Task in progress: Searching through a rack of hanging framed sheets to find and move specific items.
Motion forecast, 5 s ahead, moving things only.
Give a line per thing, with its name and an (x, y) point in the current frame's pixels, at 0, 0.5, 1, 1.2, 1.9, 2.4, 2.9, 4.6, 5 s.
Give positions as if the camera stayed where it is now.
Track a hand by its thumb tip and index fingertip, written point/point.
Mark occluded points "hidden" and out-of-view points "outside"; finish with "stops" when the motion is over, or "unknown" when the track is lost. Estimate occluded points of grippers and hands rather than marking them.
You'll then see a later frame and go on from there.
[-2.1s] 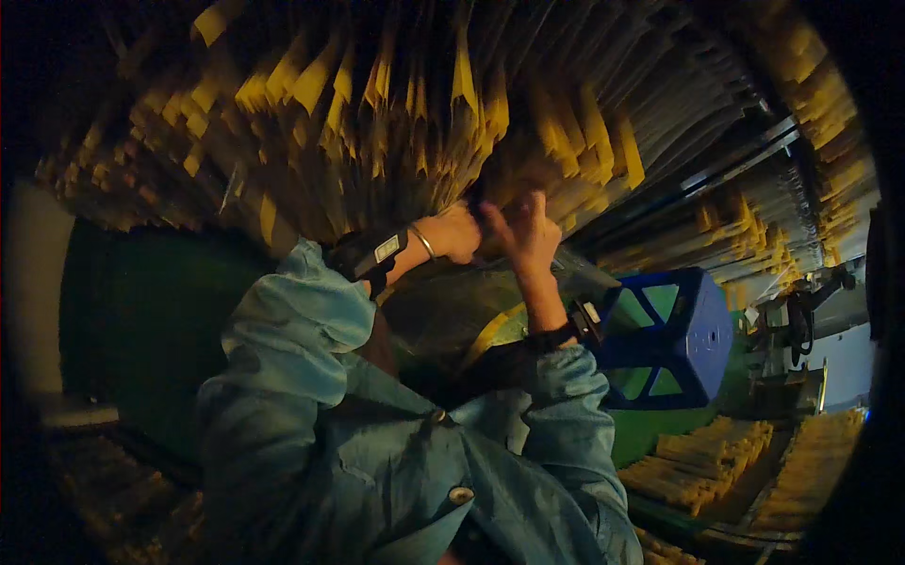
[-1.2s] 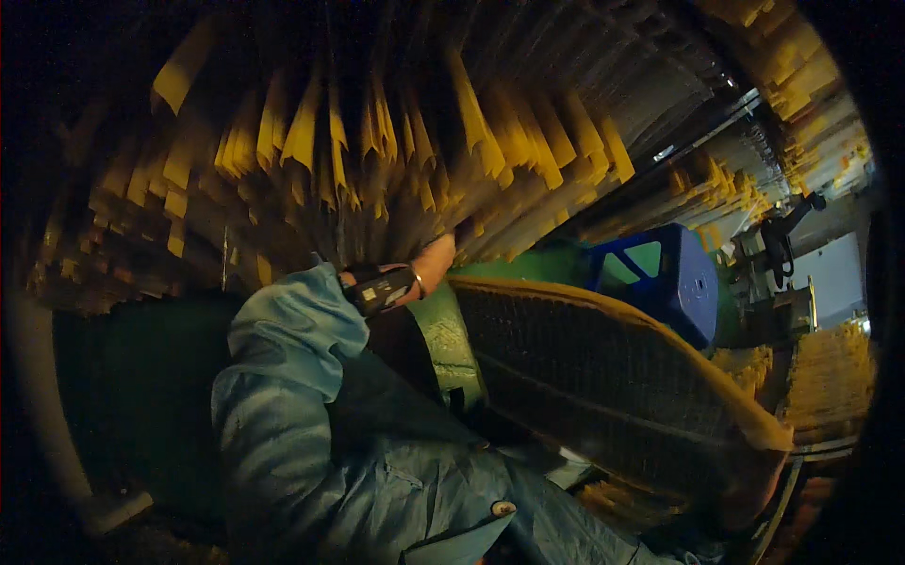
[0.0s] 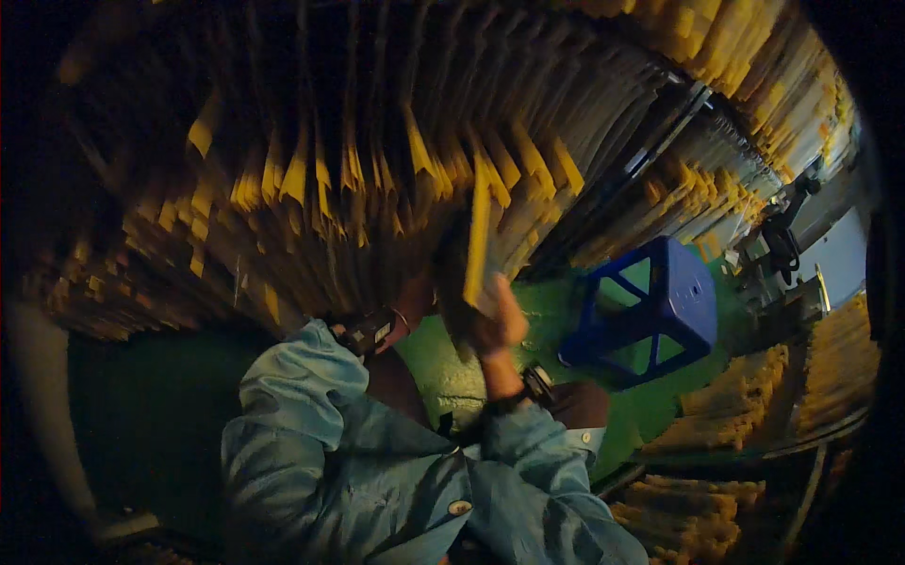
yellow-edged dark film sheet with line grid: (470, 247) (435, 227) hidden hidden hidden hidden hidden hidden hidden
left hand: (426, 279)/(428, 268) (411, 273)/(419, 260) (431, 298)/(436, 279) (420, 359)/(427, 336) (700, 436)/(688, 413) (782, 298)/(763, 289) (794, 239)/(785, 231) (819, 264)/(818, 269) (822, 273)/(821, 278)
right hand: (484, 299)/(493, 286) (430, 278)/(433, 272) (424, 279)/(428, 279) (426, 316)/(428, 301) (664, 425)/(661, 424) (748, 332)/(742, 333) (753, 335)/(748, 340) (824, 309)/(826, 325) (823, 296)/(830, 309)

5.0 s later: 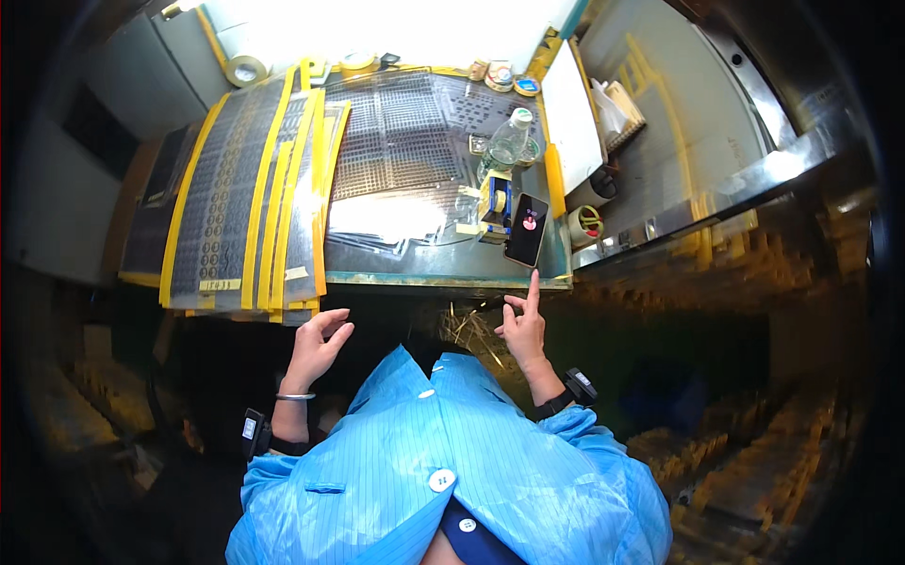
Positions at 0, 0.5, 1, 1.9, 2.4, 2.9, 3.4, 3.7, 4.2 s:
yellow-edged film sheet with circle prints, labelled 15433: (231, 191) (231, 191) (231, 191) (231, 191) (231, 191) (215, 195) (203, 202) (288, 224) (404, 269)
left hand: (351, 327)/(346, 312) (359, 311)/(356, 296) (376, 319)/(374, 301) (369, 321)/(364, 305) (310, 308)/(306, 303) (258, 294)/(242, 285) (226, 276)/(228, 272) (391, 263)/(394, 250) (489, 267)/(496, 178)
right hand: (510, 307)/(542, 274) (507, 326)/(542, 288) (525, 333)/(558, 302) (510, 315)/(565, 292) (484, 336)/(488, 330) (472, 348)/(471, 337) (444, 341)/(441, 329) (366, 308)/(373, 288) (572, 331)/(573, 319)

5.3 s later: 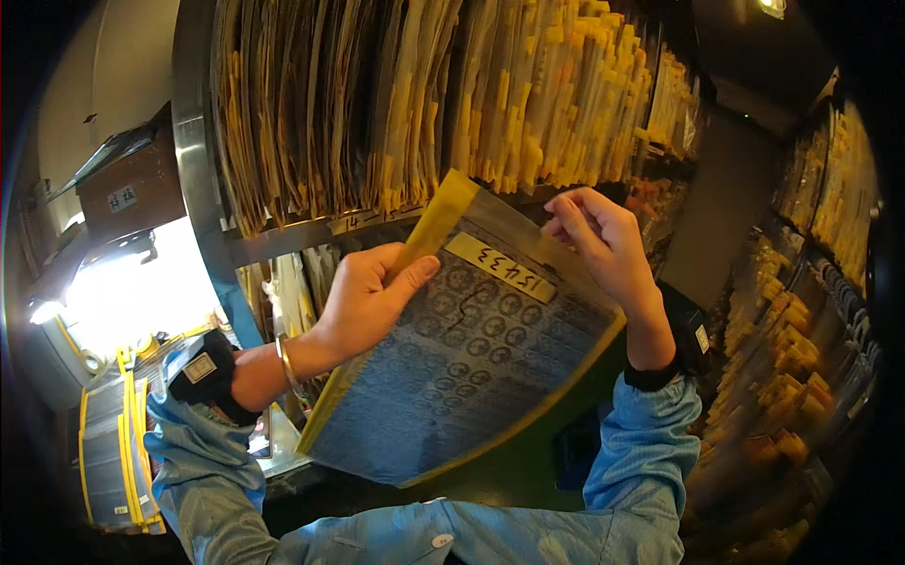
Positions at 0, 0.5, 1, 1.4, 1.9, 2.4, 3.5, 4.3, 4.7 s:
yellow-edged film sheet with circle prints, labelled 15433: (445, 346) (454, 282) (471, 260) (454, 261) (444, 260) (488, 250) (508, 246) stops
left hand: (432, 263)/(422, 283) (454, 171)/(447, 187) (487, 151)/(478, 169) (477, 143)/(466, 159) unknown
right hand: (559, 205)/(555, 210) (481, 93)/(470, 86) (476, 86)/(482, 106) (477, 72)/(475, 95) (484, 64)/(478, 80) (488, 63)/(486, 55) (503, 74)/(511, 80) (514, 75)/(515, 70) (513, 75)/(515, 70)

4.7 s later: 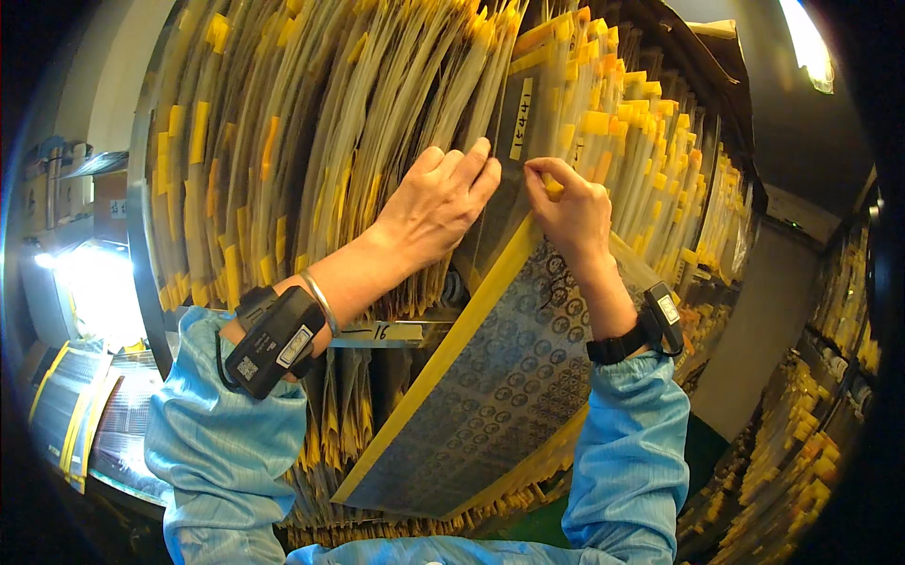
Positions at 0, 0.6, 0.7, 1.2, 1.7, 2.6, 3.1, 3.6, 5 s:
yellow-edged film sheet with circle prints, labelled 15433: (502, 381) (491, 374) (490, 380) (491, 375) (486, 373) (494, 382) (496, 390) (486, 387) (494, 384)
left hand: (470, 195)/(491, 166) (479, 202)/(482, 182) (472, 199)/(472, 181) (488, 150)/(501, 121) (499, 126)/(473, 126) (473, 134)/(475, 117) (479, 158)/(495, 119) (487, 167)/(493, 122) (470, 121)/(468, 119)
right hand: (532, 172)/(535, 166) (513, 161)/(532, 168) (521, 162)/(536, 170) (521, 163)/(533, 168) (521, 161)/(530, 167) (529, 166)/(536, 160) (516, 183)/(520, 187) (514, 179)/(519, 175) (515, 173)/(523, 186)

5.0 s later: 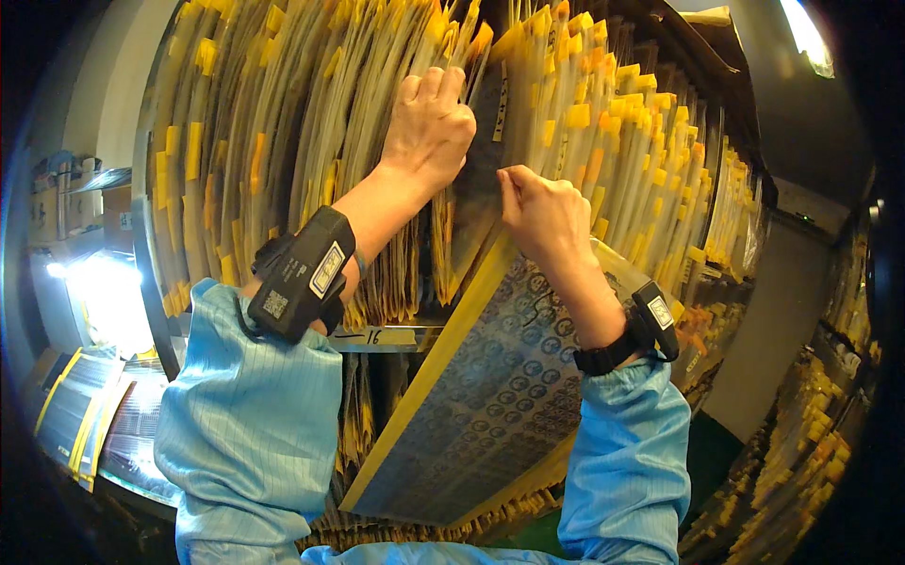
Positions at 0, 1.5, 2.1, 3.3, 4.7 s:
yellow-edged film sheet with circle prints, labelled 15433: (488, 388) (571, 533) (797, 433) outside (747, 344)
left hand: (457, 125)/(455, 123) (467, 245)/(481, 221) (478, 271)/(456, 239) (459, 252)/(483, 223) (438, 261)/(441, 242)
right hand: (503, 175)/(514, 187) (675, 476)/(684, 472) unknown

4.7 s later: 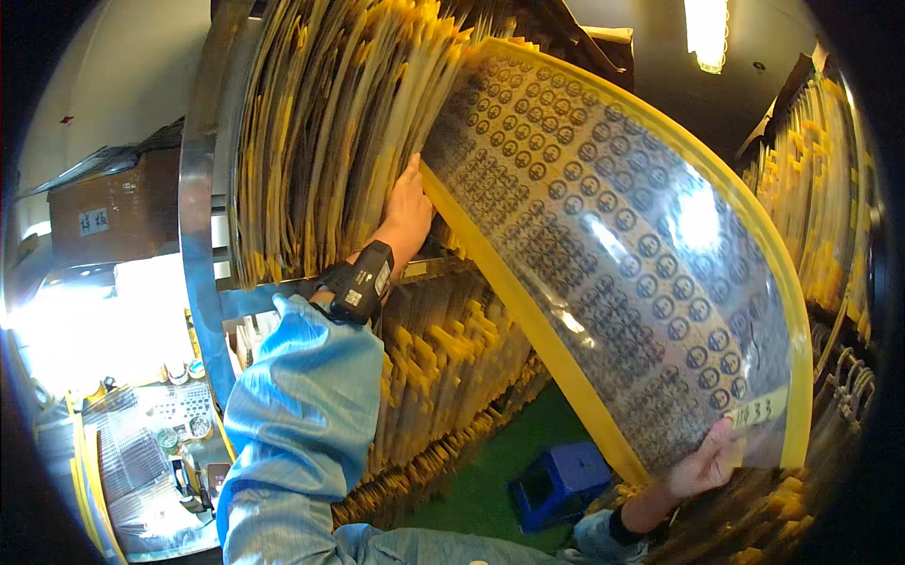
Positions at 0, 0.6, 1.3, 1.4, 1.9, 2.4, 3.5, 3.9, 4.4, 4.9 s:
yellow-edged film sheet with circle prints, labelled 15433: (629, 240) (459, 161) (429, 159) (434, 159) hidden hidden hidden hidden hidden hidden
yellow-edged film sheet with fine stripes: (99, 497) (99, 497) (99, 497) (99, 497) (99, 497) (99, 497) hidden hidden (138, 557) (443, 524)
left hand: (417, 217)/(413, 203) (411, 230)/(402, 214) (401, 239)/(409, 206) (406, 239)/(413, 208) (447, 319)/(442, 301) outside unknown
right hand: (720, 428)/(724, 419) (449, 200)/(458, 187) (415, 202)/(418, 204) (424, 199)/(424, 199) (452, 271)/(465, 236) (402, 401)/(390, 391) unknown

